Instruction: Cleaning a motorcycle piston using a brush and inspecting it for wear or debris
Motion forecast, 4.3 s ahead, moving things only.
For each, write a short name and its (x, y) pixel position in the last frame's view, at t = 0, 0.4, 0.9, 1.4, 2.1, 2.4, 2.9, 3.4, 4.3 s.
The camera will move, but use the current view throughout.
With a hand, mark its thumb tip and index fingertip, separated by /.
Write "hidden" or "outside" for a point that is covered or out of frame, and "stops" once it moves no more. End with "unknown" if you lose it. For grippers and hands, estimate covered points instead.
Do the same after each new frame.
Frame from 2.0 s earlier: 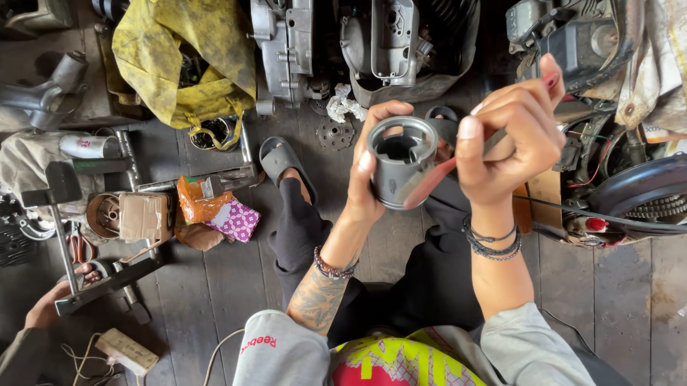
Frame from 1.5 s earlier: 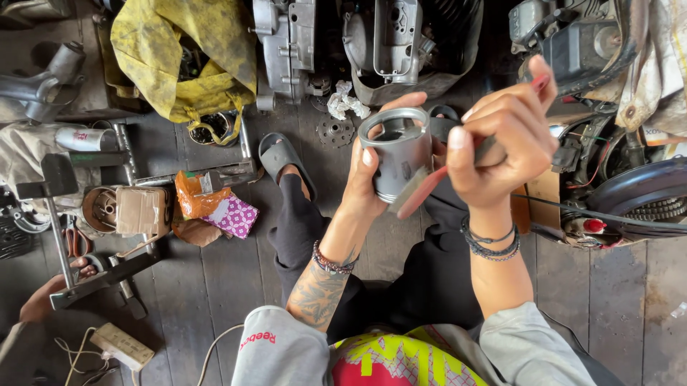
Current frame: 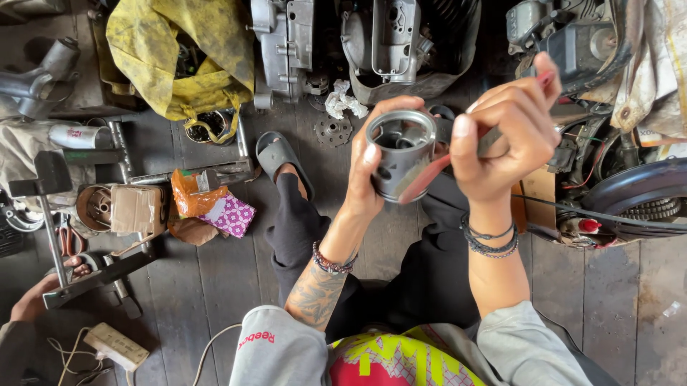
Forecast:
silver metal piston: (401, 154) (397, 132) (402, 158) (392, 149) (387, 148) (384, 150) (402, 154) (399, 152) (403, 148)
red-handled brush: (476, 142) (464, 129) (482, 133) (477, 122) (479, 119) (469, 128) (474, 121) (468, 138) (466, 152)
left hand: (377, 152)/(416, 102) (362, 125)/(386, 82) (394, 163)/(424, 109) (416, 178)/(389, 84) (390, 169)/(391, 95) (338, 132)/(391, 98) (360, 117)/(413, 109) (358, 113)/(406, 112) (365, 117)/(405, 107)
right hand: (461, 109)/(462, 133) (442, 107)/(458, 130) (474, 99)/(479, 126) (459, 93)/(470, 125) (523, 83)/(480, 103) (507, 92)/(478, 118) (511, 70)/(472, 101) (511, 103)/(479, 125) (503, 118)/(476, 144)

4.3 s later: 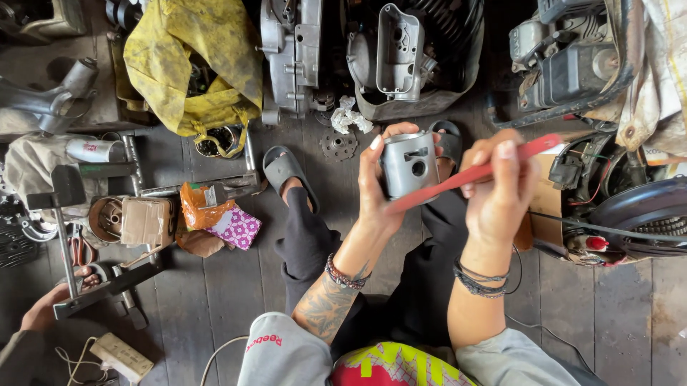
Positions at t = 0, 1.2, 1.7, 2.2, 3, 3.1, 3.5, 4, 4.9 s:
silver metal piston: (410, 167) (411, 170) (414, 173) (434, 163) (423, 166) (422, 163) (434, 178) (431, 182) (444, 194)
red-handled brush: (472, 174) (504, 173) (495, 160) (505, 163) (495, 183) (497, 177) (514, 170) (509, 166) (497, 159)
left hand: (374, 138)/(412, 128) (368, 131)/(418, 130) (376, 137)/(421, 131) (398, 155)/(428, 108) (398, 150)/(433, 121) (397, 152)/(441, 133) (432, 179)/(457, 135) (413, 173)/(445, 125) (410, 157)/(441, 121)
right hand: (509, 142)/(482, 165) (554, 137)/(519, 162) (551, 134)/(515, 152) (561, 142)/(531, 155) (541, 150)/(510, 172) (552, 148)/(516, 165) (571, 150)/(540, 160) (564, 139)/(533, 155) (554, 139)/(525, 154)

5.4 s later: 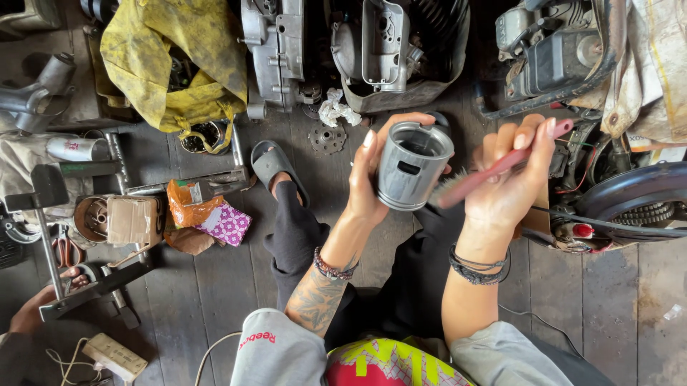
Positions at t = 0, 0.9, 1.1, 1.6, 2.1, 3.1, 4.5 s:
red-handled brush: (505, 163) (481, 171) (497, 152) (485, 165) (472, 170) (473, 167) (491, 158)
right hand: (560, 127)/(530, 148) (533, 137)/(499, 160) (561, 134)/(523, 146) (538, 131)/(505, 153) (517, 132)/(490, 159) (521, 129)/(492, 155) (540, 131)/(516, 143)

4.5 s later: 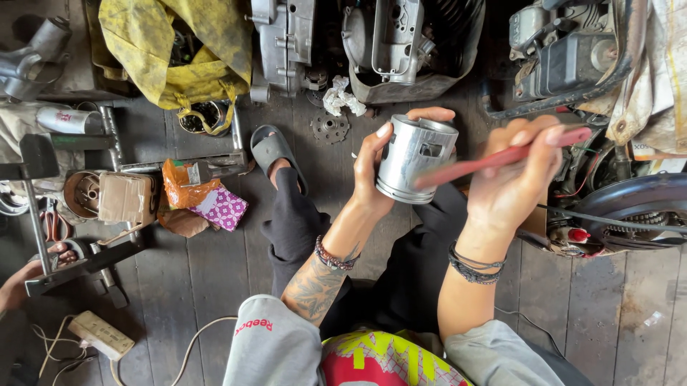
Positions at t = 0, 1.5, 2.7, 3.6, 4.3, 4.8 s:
silver metal piston: (415, 159) (412, 160) (415, 156) (411, 156) (419, 150) (391, 126)
red-handled brush: (502, 158) (494, 165) (475, 165) (489, 156) (528, 165) (495, 156)
left hand: (387, 128)/(446, 115) (379, 128)/(437, 113) (384, 127)/(434, 112) (375, 129)/(431, 111) (386, 125)/(432, 107) (391, 122)/(396, 98)
right hand: (556, 133)/(529, 144) (552, 141)/(514, 159) (521, 128)/(481, 144) (539, 122)/(508, 145) (586, 130)/(545, 152) (500, 126)/(471, 136)

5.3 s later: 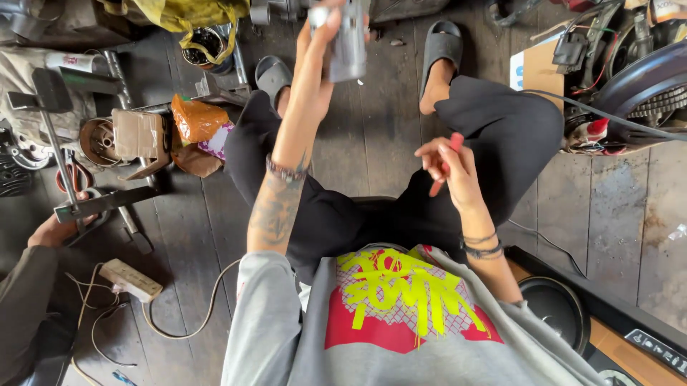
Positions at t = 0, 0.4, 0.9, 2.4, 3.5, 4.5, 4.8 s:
silver metal piston: (343, 43) (347, 182) (367, 240) (360, 283) (354, 343) (360, 344) (360, 347)
red-handled brush: (447, 164) (453, 179) (436, 258) (640, 273) (418, 346) (420, 344) (424, 337)
left hand: (333, 24)/(346, 2) (319, 171)/(352, 146) (346, 250)/(369, 214) (329, 304)/(377, 257) (338, 382)/(366, 308) outside/(379, 300) outside/(376, 305)
right hand: (441, 146)/(420, 156) (468, 180)/(447, 173) (480, 306)/(440, 265) (631, 286)/(620, 260) (413, 349)/(402, 337) (407, 352)/(398, 341) (411, 345)/(407, 338)

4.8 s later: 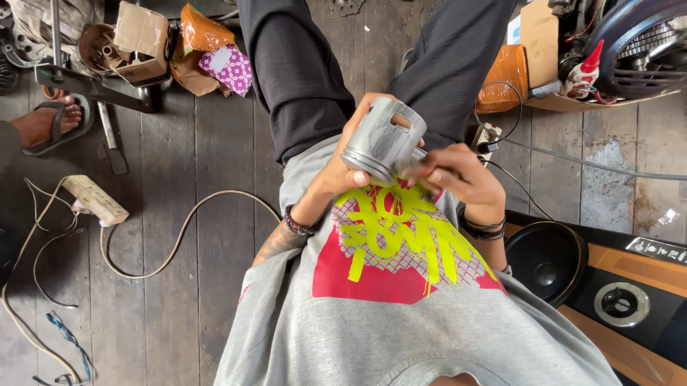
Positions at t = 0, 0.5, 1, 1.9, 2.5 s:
silver metal piston: (383, 139) (410, 137) (397, 141) (399, 137) (401, 137)
red-handled brush: (442, 172) (445, 123) (414, 110) (416, 108) (421, 104)
left hand: (361, 189)/(403, 102) (425, 170)/(412, 96) (274, 125)/(266, 104) (298, 141)/(299, 113) (298, 147)/(305, 124)
right hand: (430, 175)/(422, 186) (432, 166)/(425, 100) (406, 148)/(389, 119) (410, 143)/(396, 115) (413, 139)/(400, 110)

